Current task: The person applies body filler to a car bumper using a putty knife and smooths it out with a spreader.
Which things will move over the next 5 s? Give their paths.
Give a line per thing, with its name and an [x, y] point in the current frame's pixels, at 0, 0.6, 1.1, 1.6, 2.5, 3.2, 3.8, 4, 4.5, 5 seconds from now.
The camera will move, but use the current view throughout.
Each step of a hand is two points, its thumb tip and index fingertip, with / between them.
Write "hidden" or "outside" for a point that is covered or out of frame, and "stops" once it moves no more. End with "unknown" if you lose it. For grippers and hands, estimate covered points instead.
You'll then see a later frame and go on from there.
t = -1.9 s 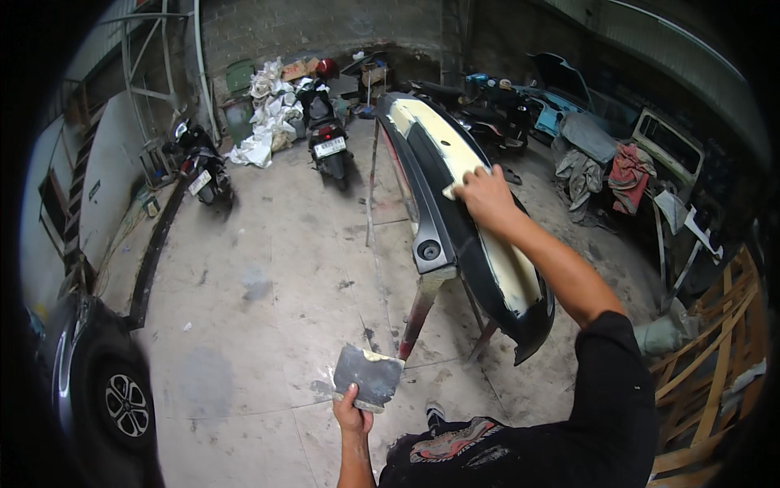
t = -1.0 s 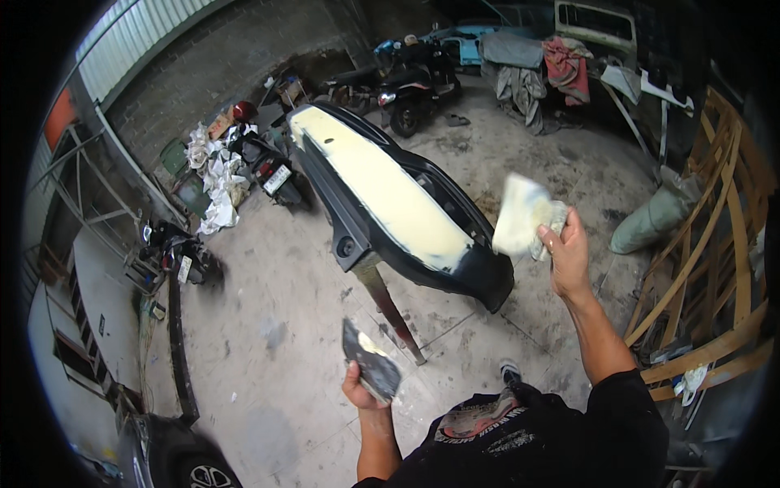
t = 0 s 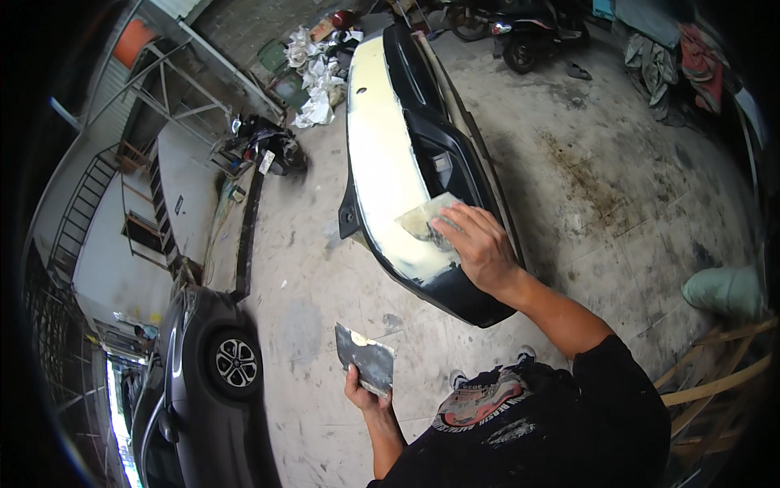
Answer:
wide dark metal putty knife: [364, 360] [347, 361] [347, 358] [343, 359] [343, 376] [346, 387] [471, 328] [450, 342] [353, 352] [316, 333]
cream filler-coated spreader: [429, 217] [394, 140] [395, 102] [406, 76] [387, 70] [407, 19] [449, 266] [442, 291] [357, 341] [383, 346]
left hand: [347, 365]/[352, 346] [333, 368]/[336, 350] [333, 367]/[336, 348] [330, 370]/[333, 350] [332, 382]/[336, 366] [342, 403]/[336, 389] [441, 329]/[459, 298] [421, 341]/[442, 314] [334, 355]/[348, 330] [307, 346]/[308, 326]
right hand: [457, 234]/[440, 220] [418, 148]/[407, 139] [406, 105]/[409, 105] [414, 72]/[419, 69] [400, 71]/[401, 72] [428, 13]/outside [436, 249]/[434, 236] [430, 286]/[431, 270] [340, 317]/[348, 311] [388, 341]/[394, 333]

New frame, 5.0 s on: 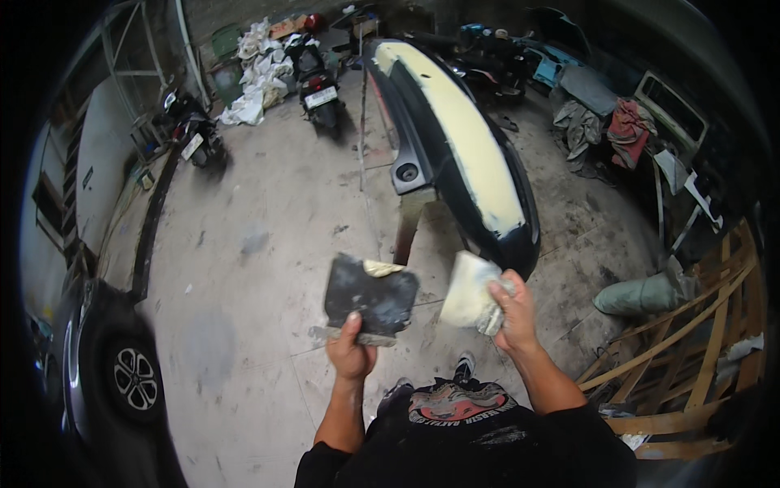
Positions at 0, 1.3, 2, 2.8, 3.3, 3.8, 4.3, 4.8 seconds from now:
wide dark metal putty knife: [369, 296] [339, 361] [214, 271] [217, 182] [271, 100] [307, 84] [339, 65] [346, 65]
cream filler-coated spreader: [474, 294] [386, 355] [306, 257] [277, 156] [326, 125] [336, 110] [343, 92] [346, 69]
left hand: [355, 315]/[351, 290] [325, 368]/[330, 346] [211, 282]/[213, 270] [214, 183]/[218, 186] [267, 99]/[275, 101] [302, 81]/[308, 86] [332, 63]/[338, 67] [341, 63]/[348, 64]
right hand: [487, 283]/[487, 278] [409, 366]/[392, 354] [307, 269]/[306, 270] [281, 152]/[278, 156] [327, 122]/[328, 127] [334, 108]/[336, 112] [338, 90]/[342, 93] [343, 68]/[349, 69]

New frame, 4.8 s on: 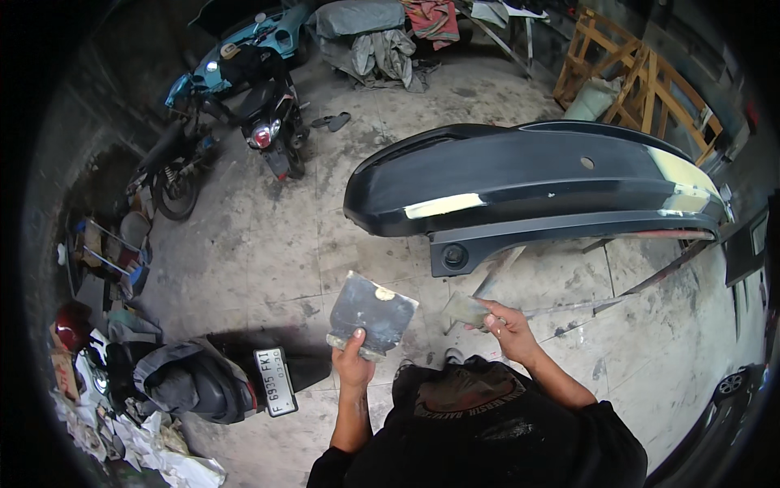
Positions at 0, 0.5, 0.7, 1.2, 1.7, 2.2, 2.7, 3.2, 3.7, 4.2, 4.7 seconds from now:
wide dark metal putty knife: [372, 315] [377, 288] [380, 272] [361, 217] [331, 168] [304, 198] [314, 194] [372, 184] [382, 151] [383, 144] [412, 144]
cream filler-coated spreader: [467, 311] [445, 269] [437, 254] [393, 238] [465, 264] [471, 230] [484, 236] [476, 249] [478, 234] [461, 226] [479, 223]
left hand: [360, 330]/[355, 308] [367, 309]/[367, 284] [372, 292]/[375, 269] [347, 239]/[361, 218] [310, 176]/[342, 165] [288, 206]/[313, 194] [297, 201]/[322, 190] [349, 177]/[379, 172] [368, 131]/[394, 153] [370, 131]/[393, 146] [396, 134]/[420, 148]
right hand: [484, 318]/[468, 302] [468, 306]/[438, 278] [451, 294]/[426, 261] [389, 277]/[383, 237] [445, 301]/[464, 274] [450, 259]/[447, 230] [465, 260]/[462, 232] [460, 278]/[461, 243] [446, 266]/[471, 230] [435, 248]/[460, 216] [450, 250]/[477, 217]

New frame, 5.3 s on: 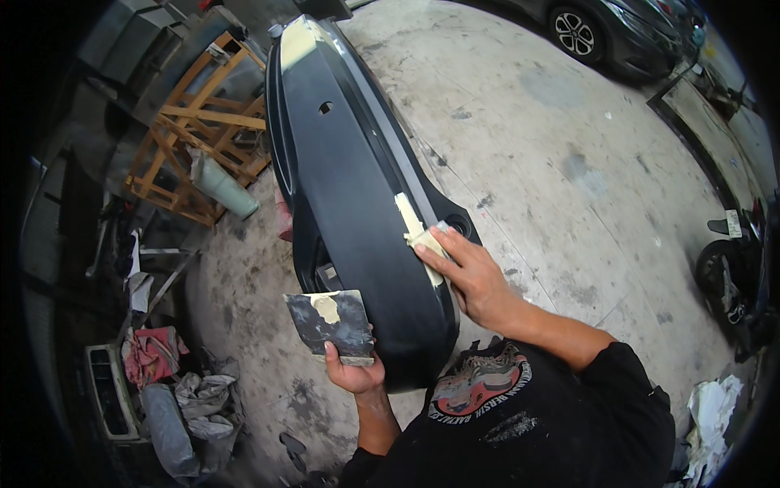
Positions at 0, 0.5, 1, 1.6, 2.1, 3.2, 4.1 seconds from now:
wide dark metal putty knife: [329, 325] [331, 322] [328, 322] [330, 321] [390, 334] [400, 321] [326, 313]
cream filler-coated spreader: [428, 242] [455, 287] [406, 194] [445, 297] [428, 324] [402, 286] [434, 232]
left hand: [320, 346]/[331, 317] [322, 343]/[333, 316] [319, 341]/[326, 313] [320, 341]/[326, 313] [378, 356]/[377, 322] [405, 341]/[406, 327] [333, 337]/[313, 313]
right hand: [449, 273]/[420, 246] [478, 317]/[450, 297] [434, 220]/[399, 200] [462, 321]/[434, 305] [465, 349]/[427, 343] [446, 324]/[409, 298] [463, 267]/[427, 240]

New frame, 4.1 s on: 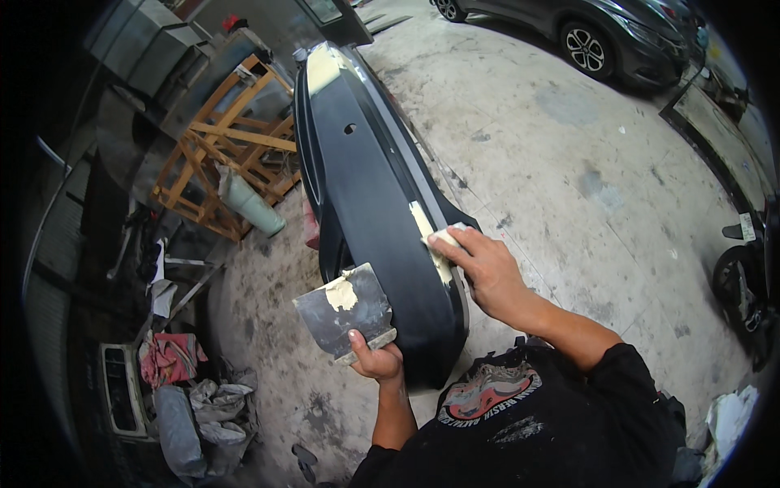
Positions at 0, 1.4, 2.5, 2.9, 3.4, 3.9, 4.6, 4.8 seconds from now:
cream filler-coated spreader: [444, 238] [462, 289] [451, 284] [455, 256] [413, 207] [457, 296] [411, 193] [414, 203]
right hand: [470, 271]/[436, 244] [481, 312]/[447, 295] [469, 314]/[435, 293] [483, 291]/[448, 266] [435, 234]/[401, 215] [476, 323]/[441, 307] [437, 216]/[401, 198] [437, 230]/[404, 210]

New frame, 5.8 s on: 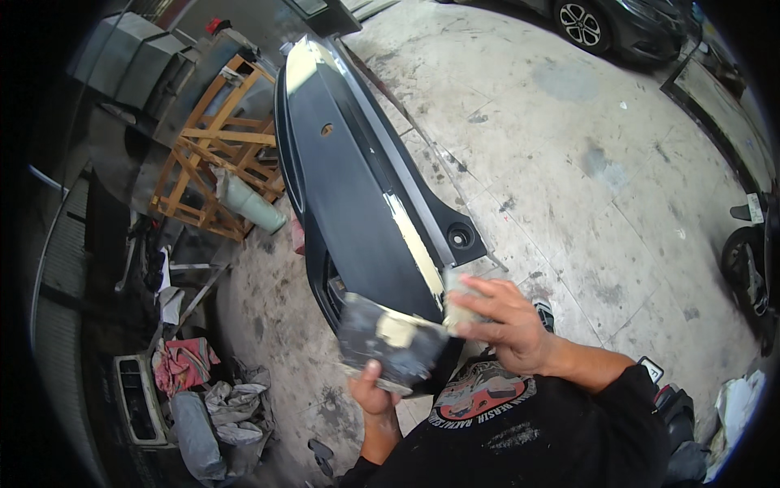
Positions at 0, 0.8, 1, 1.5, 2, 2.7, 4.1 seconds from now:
wide dark metal putty knife: [390, 343] [348, 364] [364, 370] [364, 365] [357, 373] [364, 381] [375, 391]
cream filler-coated spreader: [461, 303] [431, 202] [399, 193] [462, 286] [455, 287] [384, 152] [452, 336]
left hand: [369, 360]/[373, 329] [334, 389]/[352, 352] [354, 394]/[362, 358] [359, 391]/[364, 357] [351, 397]/[368, 360] [354, 401]/[360, 369] [362, 407]/[369, 373]
right hand: [485, 330]/[452, 328] [462, 214]/[429, 194] [428, 202]/[398, 191] [487, 294]/[461, 296] [497, 282]/[463, 281] [406, 152]/[387, 147] [503, 356]/[469, 342]

